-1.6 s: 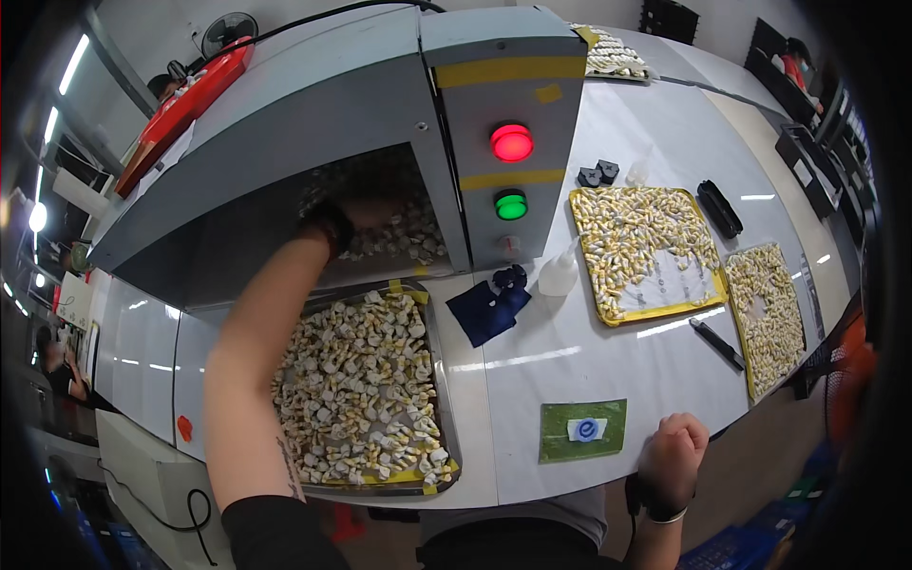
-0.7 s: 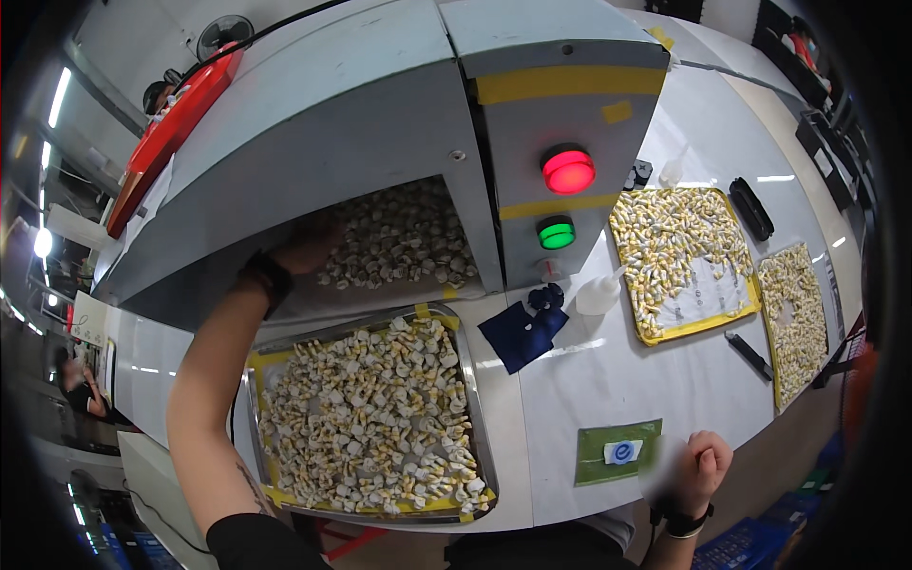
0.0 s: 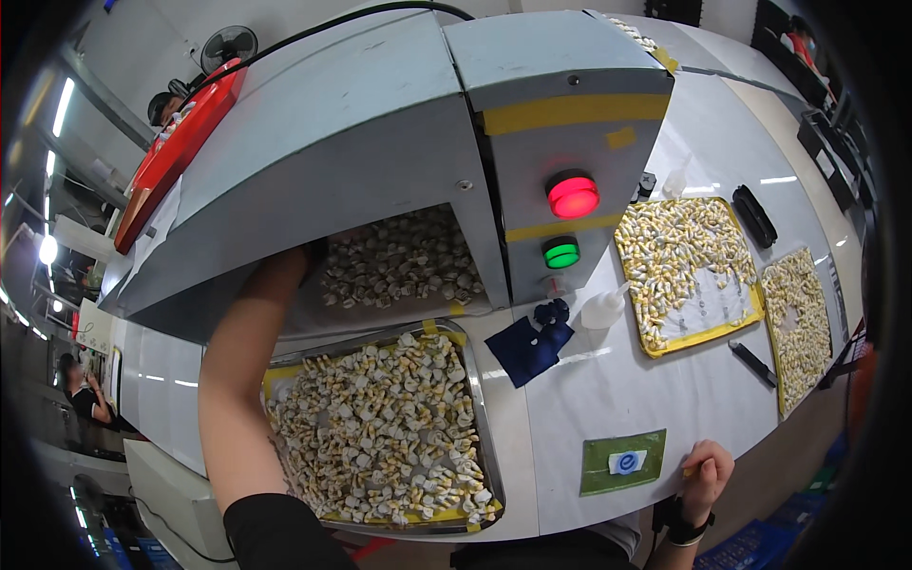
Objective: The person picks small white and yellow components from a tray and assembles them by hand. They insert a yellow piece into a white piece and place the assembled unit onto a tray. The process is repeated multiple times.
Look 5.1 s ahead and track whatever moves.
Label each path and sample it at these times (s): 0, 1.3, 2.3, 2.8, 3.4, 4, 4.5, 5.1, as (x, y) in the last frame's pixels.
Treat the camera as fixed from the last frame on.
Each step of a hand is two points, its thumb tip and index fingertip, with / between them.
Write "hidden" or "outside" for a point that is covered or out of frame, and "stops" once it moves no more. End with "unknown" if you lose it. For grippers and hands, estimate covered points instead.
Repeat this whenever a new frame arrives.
left hand: (353, 194)/(346, 172) (354, 156)/(337, 145) (322, 260)/(325, 224) (323, 278)/(323, 264) (361, 448)/(351, 405) (356, 461)/(346, 407) (298, 407)/(276, 371) (391, 416)/(389, 363)

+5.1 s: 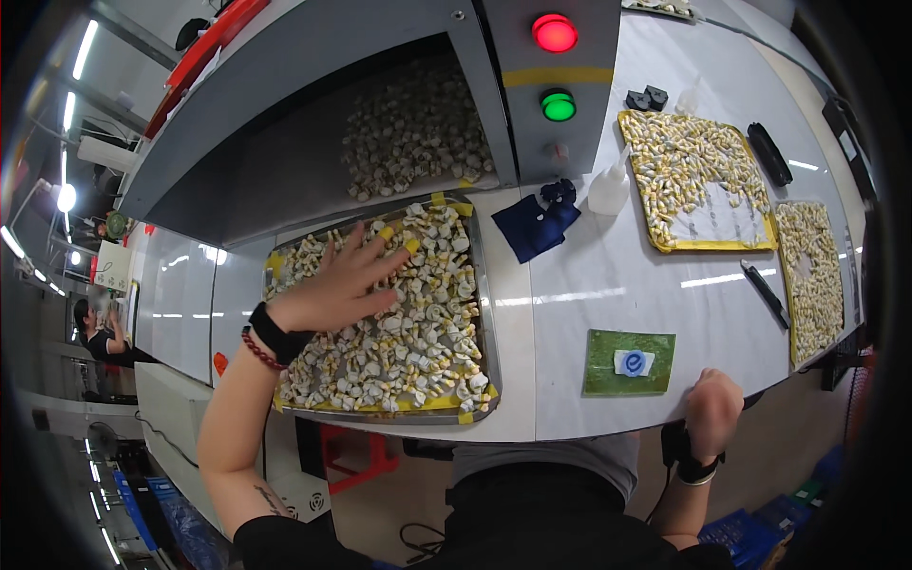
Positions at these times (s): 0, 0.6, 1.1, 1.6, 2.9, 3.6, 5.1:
white and yellow figurine body: hidden hidden (323, 213) hidden (572, 419) (589, 441) (572, 454)
left hand: (392, 295)/(396, 243) (371, 197)/(358, 181) (324, 207)/(326, 203) (440, 416)/(478, 462) (555, 409)/(591, 409) (587, 419)/(594, 435) (578, 478)/(585, 438)
right hand: (710, 389)/(693, 399) (704, 390)/(687, 401) (765, 309)/(774, 298) (728, 207)/(724, 199) (646, 402)/(642, 389) (619, 427)/(617, 406) (800, 282)/(799, 277)

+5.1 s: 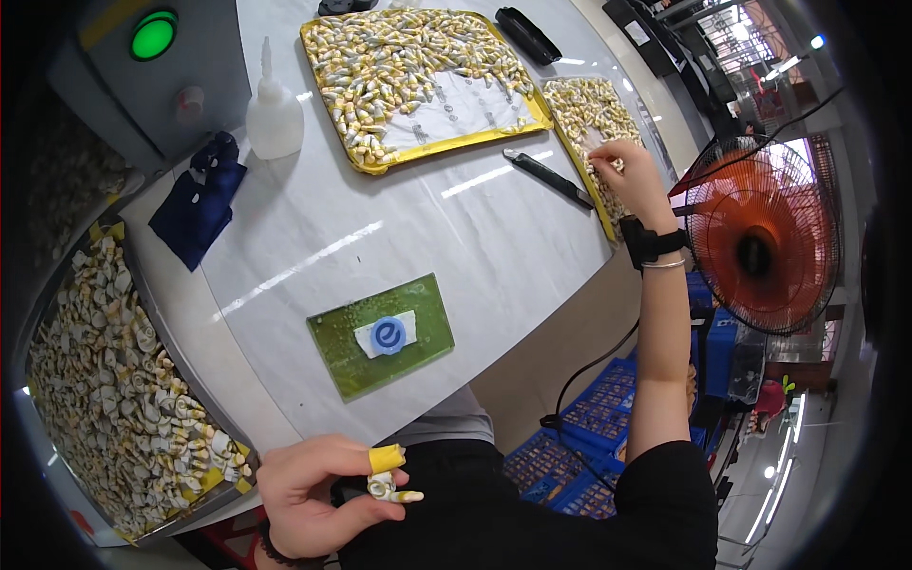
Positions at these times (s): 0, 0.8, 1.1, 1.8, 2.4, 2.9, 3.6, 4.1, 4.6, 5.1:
white and yellow figurine body: (380, 486) (359, 498) (347, 491) (398, 491) (403, 493) (393, 493) (405, 486) (412, 485) (376, 527) (38, 261)
small white and yellow figurine arm: (408, 496) (389, 508) (379, 500) (430, 495) (439, 499) (409, 507) (424, 504) (433, 503) (388, 541) hidden
small white and yellow figurine arm: hidden hidden hidden (409, 475) (415, 480) (391, 490) (410, 483) (419, 484) (384, 523) hidden
left hand: (408, 508)/(383, 460) (394, 519)/(359, 474) (383, 513)/(337, 463) (425, 500)/(386, 474) (431, 494)/(389, 471) (396, 501)/(387, 472) (408, 504)/(403, 475) (417, 501)/(409, 477) (358, 523)/(334, 507) (54, 260)/(39, 241)
right hand: (600, 160)/(596, 154) (446, 339)/(420, 333) (437, 347)/(410, 337) (425, 461)/(418, 467) (428, 471)/(425, 464) (426, 489)/(416, 479) (431, 515)/(431, 484) (427, 523)/(438, 483) (470, 485)/(455, 438) (482, 427)/(490, 395)

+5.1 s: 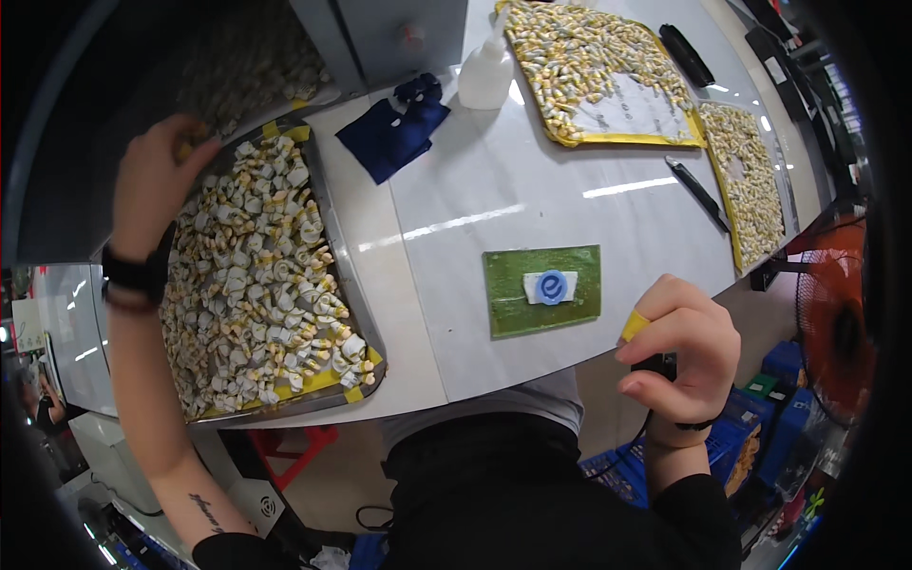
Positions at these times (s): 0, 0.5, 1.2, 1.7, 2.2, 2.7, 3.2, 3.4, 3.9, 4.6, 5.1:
white and yellow figurine body: hidden (272, 421) (474, 395) (480, 401) (499, 401) (518, 416) (513, 410) (514, 410) (500, 404) (505, 408) (476, 422)
small white and yellow figurine arm: hidden hidden (623, 203) (570, 286) (563, 323) (552, 368) (536, 423) (537, 423) (523, 415) (528, 421) (497, 437)
small white and yellow figurine arm: hidden hidden hidden hidden hidden hidden hidden hidden hidden (676, 258) (575, 286)
left hand: (209, 150)/(191, 132) (233, 371)/(281, 364) (465, 412)/(505, 362) (467, 418)/(492, 379) (468, 386)/(503, 395) (500, 393)/(516, 410) (510, 435)/(526, 386) (509, 436)/(524, 388) (498, 433)/(515, 383) (495, 433)/(514, 384) (478, 447)/(486, 394)
right hand: (612, 382)/(629, 352) (670, 128)/(666, 115) (643, 203)/(633, 192) (600, 297)/(590, 284) (581, 344)/(566, 334) (544, 388)/(539, 369) (758, 176)/(758, 152) (743, 191)/(743, 181) (756, 179)/(758, 177) (686, 260)/(682, 243) (607, 294)/(589, 281)

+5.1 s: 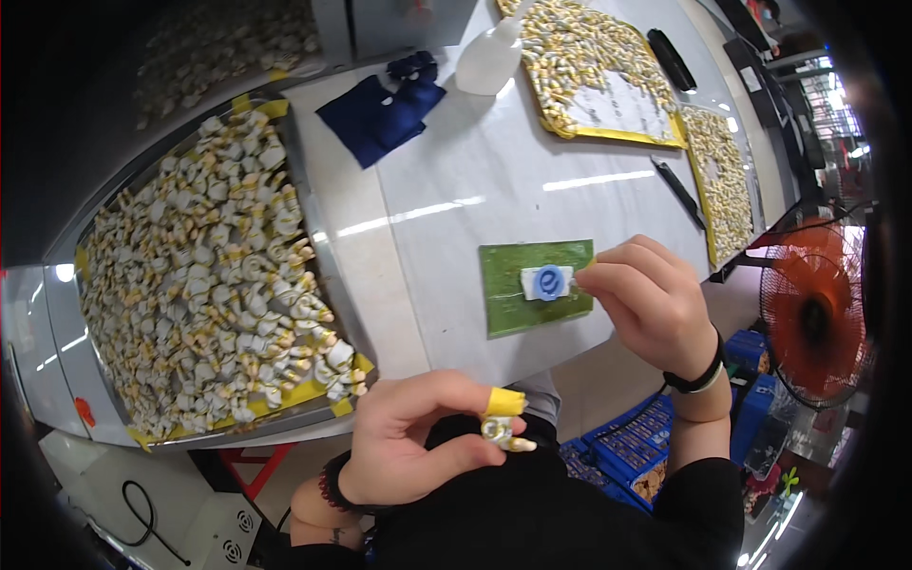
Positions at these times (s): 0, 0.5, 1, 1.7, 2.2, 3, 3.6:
white and yellow figurine body: (496, 430) (492, 426) (510, 438) (517, 420) (508, 437) (379, 444) hidden
small white and yellow figurine arm: (520, 445) (525, 436) (542, 447) (541, 439) (520, 453) (394, 454) hidden
small white and yellow figurine arm: (576, 281) (561, 339) (533, 421) (537, 408) (502, 434) (388, 441) hidden
left hand: (504, 458)/(500, 398) (511, 445)/(492, 394) (528, 452)/(514, 416) (540, 441)/(507, 400) (508, 451)/(510, 418) (377, 460)/(361, 430) (202, 420)/(180, 394)
right hand: (606, 289)/(593, 277) (578, 302)/(572, 290) (545, 416)/(550, 411) (545, 410)/(549, 400) (537, 455)/(542, 423) (488, 471)/(483, 432) (468, 422)/(490, 414)

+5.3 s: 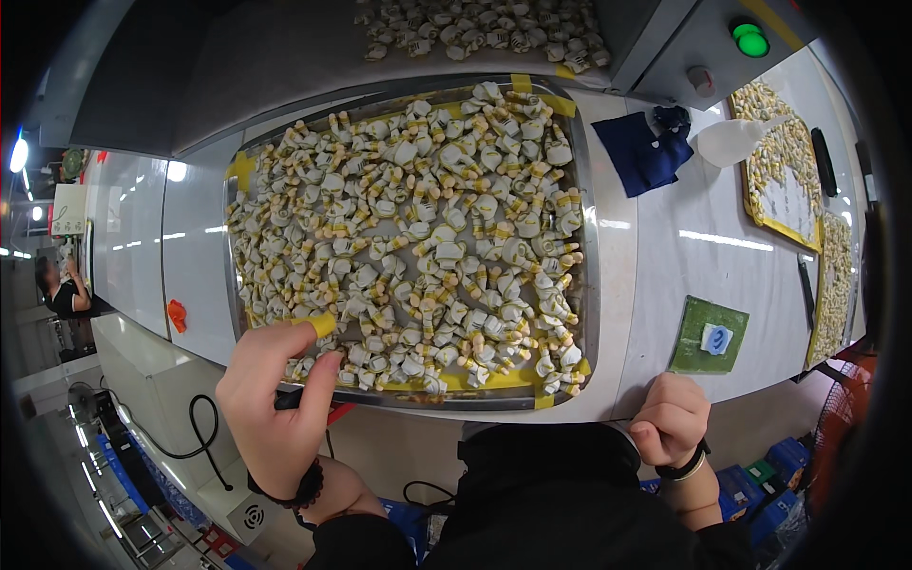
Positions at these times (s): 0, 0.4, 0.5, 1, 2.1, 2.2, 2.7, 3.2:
left hand: (331, 361)/(310, 335) (374, 362)/(362, 342) (385, 358)/(374, 340) (377, 353)/(365, 342) (321, 350)/(316, 341) (321, 349)/(319, 332) (340, 341)/(344, 308) (327, 321)/(326, 272)

